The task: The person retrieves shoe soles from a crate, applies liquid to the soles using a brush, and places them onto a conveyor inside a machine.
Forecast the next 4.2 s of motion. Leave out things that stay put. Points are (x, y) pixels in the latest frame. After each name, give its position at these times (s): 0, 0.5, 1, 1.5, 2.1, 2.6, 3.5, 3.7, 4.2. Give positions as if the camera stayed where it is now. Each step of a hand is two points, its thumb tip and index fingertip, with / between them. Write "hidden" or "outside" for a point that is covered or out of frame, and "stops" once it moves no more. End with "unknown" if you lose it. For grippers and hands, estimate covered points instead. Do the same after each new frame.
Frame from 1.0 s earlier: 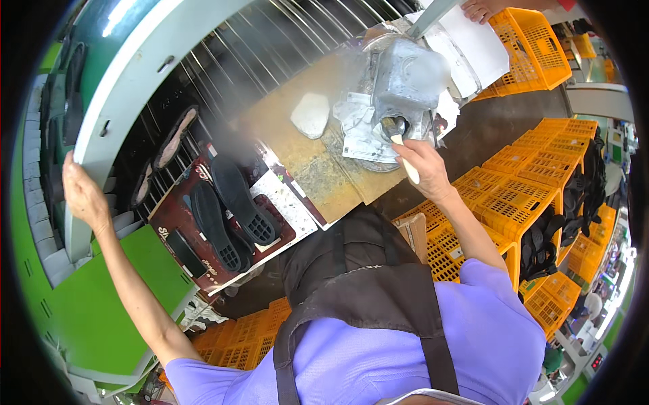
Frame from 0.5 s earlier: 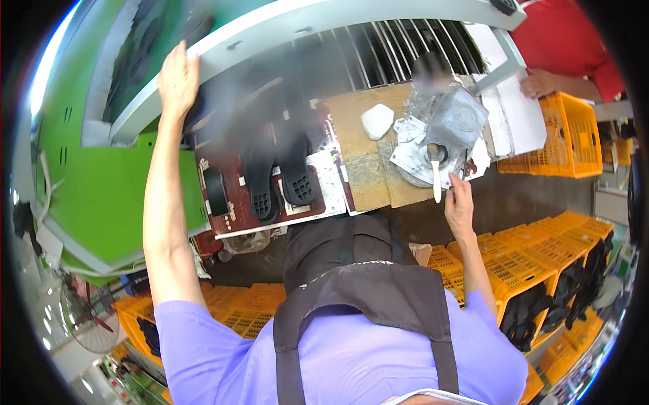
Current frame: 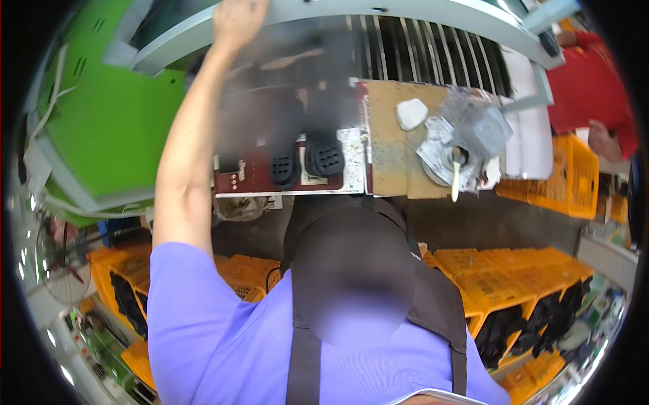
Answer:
black waist bag with buckle strap: (353, 221) (348, 220) (351, 223) (341, 231) (385, 221) (401, 224) (436, 339) (422, 342) (403, 337)
left hand: outside (325, 204)/(332, 199) (334, 263)/(345, 256) (325, 261)/(343, 262) (406, 247)/(417, 243) (429, 252)/(438, 244) (365, 189)/(358, 196) (374, 205)/(364, 209) (359, 233)/(350, 231)
right hand: (432, 257)/(428, 250) (362, 257)/(361, 250) (333, 270)/(345, 260) (329, 285)/(341, 279) (412, 266)/(418, 263) (432, 266)/(439, 267) (518, 344)/(509, 344) (496, 355)/(486, 356) (478, 354)/(470, 355)

